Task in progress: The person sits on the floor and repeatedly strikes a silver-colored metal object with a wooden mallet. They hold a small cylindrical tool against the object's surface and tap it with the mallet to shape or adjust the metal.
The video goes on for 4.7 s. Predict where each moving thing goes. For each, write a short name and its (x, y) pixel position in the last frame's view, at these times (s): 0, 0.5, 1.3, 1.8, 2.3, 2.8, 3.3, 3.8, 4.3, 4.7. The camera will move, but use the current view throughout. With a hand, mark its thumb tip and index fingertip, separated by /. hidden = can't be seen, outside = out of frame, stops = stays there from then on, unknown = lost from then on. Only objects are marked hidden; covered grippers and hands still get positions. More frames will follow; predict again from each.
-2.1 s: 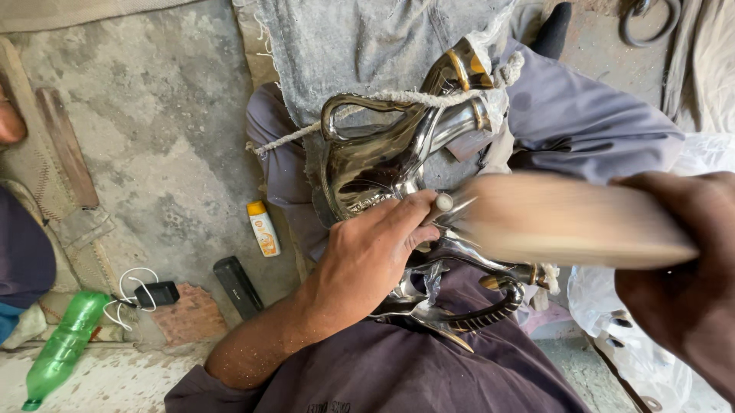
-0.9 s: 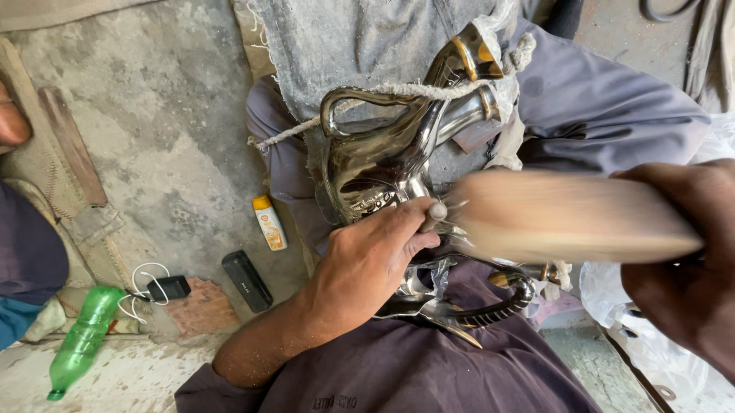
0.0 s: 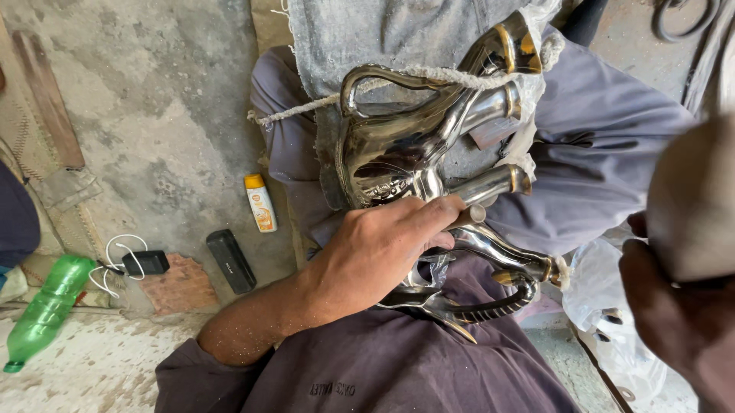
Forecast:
wooden mallet: (695, 206) (591, 215) (587, 260) (580, 290) (600, 317) (609, 344) (647, 268) outside (579, 226) (664, 224)
small cylindrical chisel: (466, 218) (466, 221) (477, 244) (479, 261) (480, 276) (478, 294) (461, 194) (478, 188) (490, 192) (500, 204)
left hand: (438, 233)/(458, 204) (447, 231)/(469, 206) (440, 241)/(483, 227) (437, 249)/(489, 243) (440, 262)/(482, 264) (430, 267)/(482, 282) (455, 221)/(467, 175) (468, 218)/(479, 177) (471, 219)/(490, 180) (472, 224)/(501, 188)
right hand: (658, 259)/(654, 200) (658, 252)/(659, 200) (611, 285)/(635, 256) (578, 307)/(620, 293) (565, 312)/(588, 304) (555, 313)/(593, 303) (576, 305)/(620, 287) (623, 267)/(688, 234) (614, 287)/(663, 232) (604, 286)/(649, 247)

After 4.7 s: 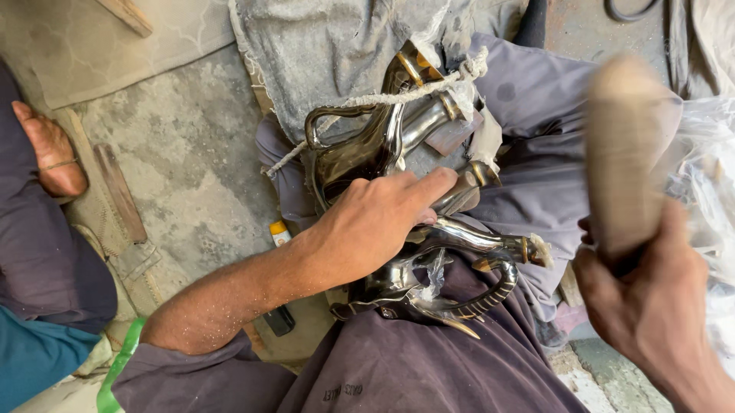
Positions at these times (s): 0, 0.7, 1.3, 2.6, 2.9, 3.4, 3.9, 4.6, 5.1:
wooden mallet: (626, 178) (616, 240) (550, 243) (535, 260) (541, 259) (633, 267) (598, 271) (562, 256) (539, 249)
small cylindrical chisel: (452, 189) (462, 208) (452, 214) (451, 236) (448, 242) (444, 243) (437, 241) (424, 244) (412, 249)
left hand: (434, 213)/(448, 175) (439, 234)/(458, 195) (427, 238)/(447, 201) (424, 248)/(456, 219) (420, 253)/(453, 228) (419, 259)/(444, 228) (406, 256)/(428, 230) (398, 247)/(419, 234) (393, 241)/(411, 226)
right hand: (589, 252)/(620, 203) (572, 287)/(597, 251) (558, 295)/(594, 263) (556, 299)/(584, 268) (551, 293)/(581, 269) (546, 296)/(576, 271) (557, 286)/(585, 264) (579, 255)/(591, 242) (590, 257)/(607, 239)

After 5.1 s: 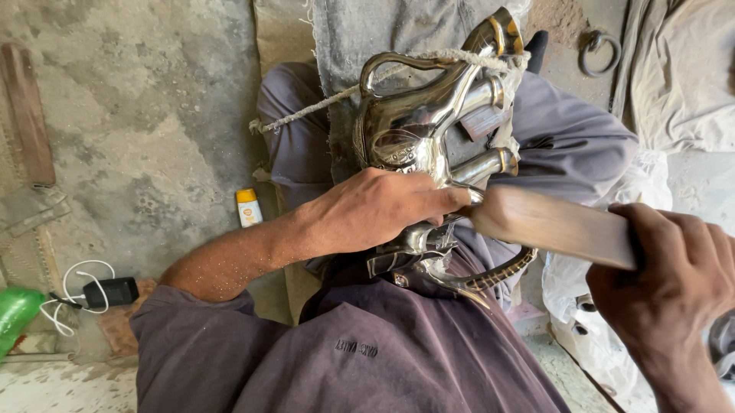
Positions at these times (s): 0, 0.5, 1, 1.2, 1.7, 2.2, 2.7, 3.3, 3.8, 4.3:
wooden mallet: (563, 227) (586, 215) (578, 241) (549, 223) (492, 197) (446, 226) (366, 251) (576, 95) (570, 167) (579, 171)
small cylindrical chisel: (462, 211) (442, 207) (433, 205) hidden hidden hidden (390, 227) (323, 188) (374, 159) (372, 142)
silver metal elephant figurine: (416, 156) (416, 156) (416, 156) (416, 156) (416, 156) (416, 156) (416, 156) (416, 156) (430, 173) (446, 173)
left hand: (433, 205)/(477, 184) (431, 224)/(442, 192) (425, 223)/(429, 189) (420, 218)/(429, 184) (416, 222)/(407, 196) (420, 226)/(415, 207) (415, 234)/(403, 209) (348, 187)/(334, 181) (393, 177)/(375, 145) (390, 163)/(382, 138)
right hand: (605, 236)/(631, 218) (611, 242)/(653, 208) (639, 244)/(639, 205) (631, 234)/(624, 186) (589, 232)/(585, 163) (531, 217)/(490, 178) (424, 220)/(408, 175) (561, 164)/(600, 144) (541, 200)/(564, 189) (558, 204)/(582, 192)

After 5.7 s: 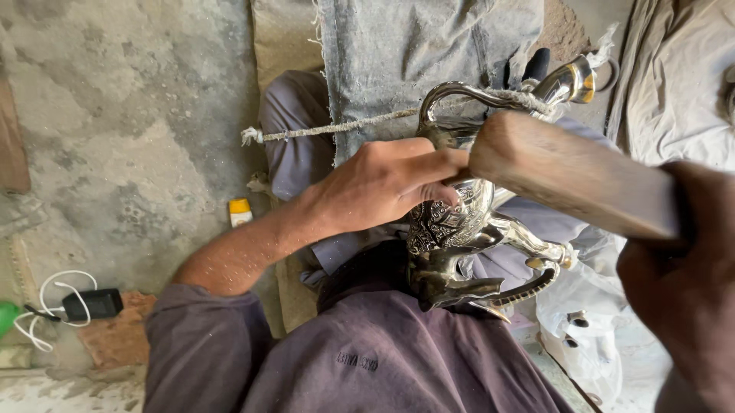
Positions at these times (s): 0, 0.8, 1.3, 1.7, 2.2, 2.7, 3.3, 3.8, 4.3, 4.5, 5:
wooden mallet: (586, 181) (645, 188) (619, 229) (578, 281) (618, 260) (622, 220) (595, 309) (648, 273) (584, 230) (574, 187) (516, 116)
small cylindrical chisel: (457, 176) (464, 171) (481, 199) (481, 256) (444, 191) (450, 187) (473, 252) (498, 219) (473, 204) (447, 181) (388, 172)
left hand: (459, 198)/(480, 159) (463, 199)/(473, 160) (465, 214)/(502, 182) (449, 210)/(486, 231) (456, 209)/(457, 195) (448, 215)/(461, 170) (448, 218)/(485, 242) (469, 216)/(505, 206) (462, 192)/(499, 196) (457, 202)/(458, 174) (419, 191)/(399, 169)
right hand: (645, 229)/(669, 189) (653, 249)/(662, 229) (645, 270)/(668, 253) (591, 259)/(624, 257) (640, 251)/(664, 253) (675, 250)/(701, 228) (611, 261)/(652, 257) (660, 288)/(690, 282) (660, 237)/(665, 218) (665, 237)/(665, 190) (609, 175)/(632, 111)

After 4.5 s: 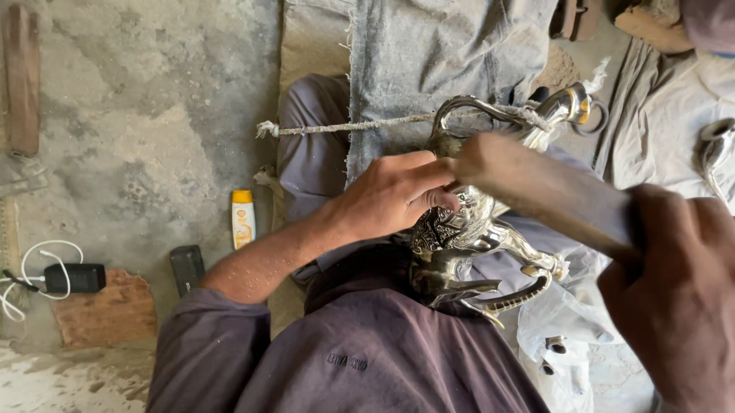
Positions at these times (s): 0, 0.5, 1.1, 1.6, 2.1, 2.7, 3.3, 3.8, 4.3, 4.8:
wooden mallet: (563, 201) (519, 130) (336, 143) (356, 145) (409, 157) (378, 161) (397, 166) (413, 158) (411, 163) (418, 175)
small cylindrical chisel: (451, 186) (399, 171) (404, 184) (409, 194) hidden hidden hidden hidden hidden hidden
left hand: (458, 205)/(462, 180) (426, 191)/(410, 170) (425, 198)/(416, 186) (428, 197)/(419, 186) (436, 207)/(423, 190) (443, 219)/(438, 207) (429, 212)/(421, 193) (434, 215)/(433, 208) (444, 233)/(446, 219) (439, 225)/(432, 202)
right hand: (637, 250)/(639, 207) (594, 187)/(615, 132) (469, 127)/(439, 73) (462, 126)/(448, 93) (464, 157)/(459, 103) (473, 134)/(461, 109) (462, 133)/(457, 103) (476, 127)/(472, 99) (479, 136)/(480, 111) (498, 160)/(502, 131)

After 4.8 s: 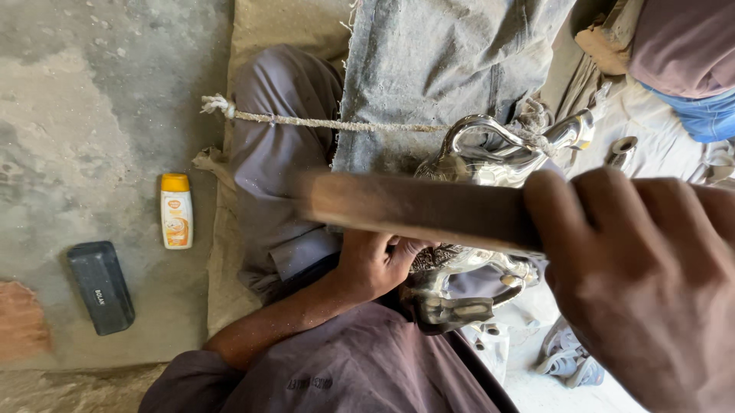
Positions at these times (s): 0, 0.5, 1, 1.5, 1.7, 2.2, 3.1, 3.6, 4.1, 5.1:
wooden mallet: (442, 212) (465, 231) (440, 277) (487, 261) (492, 270) (648, 258) (601, 216) (603, 209) (657, 214) (555, 234)
small cylindrical chisel: hidden hidden hidden hidden hidden (402, 194) (473, 208) (465, 211) (465, 214) (447, 220)
left hand: (428, 243)/(424, 219) (409, 246)/(402, 227) (419, 246)/(419, 231) (396, 251)/(405, 240) (404, 247)/(411, 241) (421, 216)/(405, 200) (461, 232)/(482, 201) (448, 228)/(483, 204) (447, 229)/(489, 204) (437, 226)/(482, 214)
right hand: (534, 212)/(549, 187) (554, 250)/(553, 200) (542, 263)/(557, 221) (577, 292)/(582, 252) (581, 303)/(593, 271) (586, 305)/(621, 295) (645, 242)/(652, 218) (638, 243)/(639, 211) (637, 236)/(638, 214) (626, 272)/(626, 246)

